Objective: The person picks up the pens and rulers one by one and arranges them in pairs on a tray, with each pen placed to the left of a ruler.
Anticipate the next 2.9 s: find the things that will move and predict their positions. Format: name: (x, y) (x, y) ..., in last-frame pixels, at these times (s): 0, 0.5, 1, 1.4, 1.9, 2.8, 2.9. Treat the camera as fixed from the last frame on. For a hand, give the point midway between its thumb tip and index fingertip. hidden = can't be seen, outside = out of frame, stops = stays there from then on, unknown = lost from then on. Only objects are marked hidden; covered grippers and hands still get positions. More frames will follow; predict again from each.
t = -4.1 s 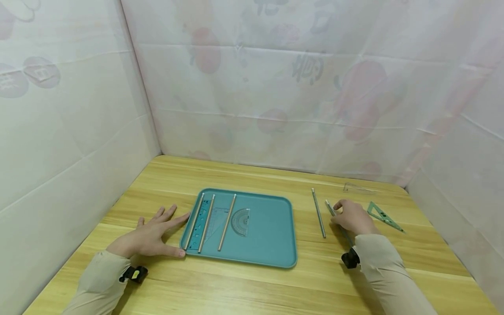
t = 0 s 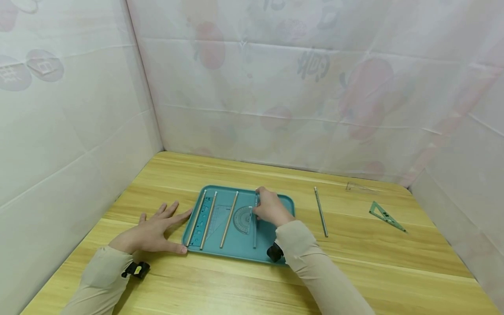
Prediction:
right hand: (261, 200) (258, 200) (258, 202) (257, 204) (258, 204) (280, 201) unknown

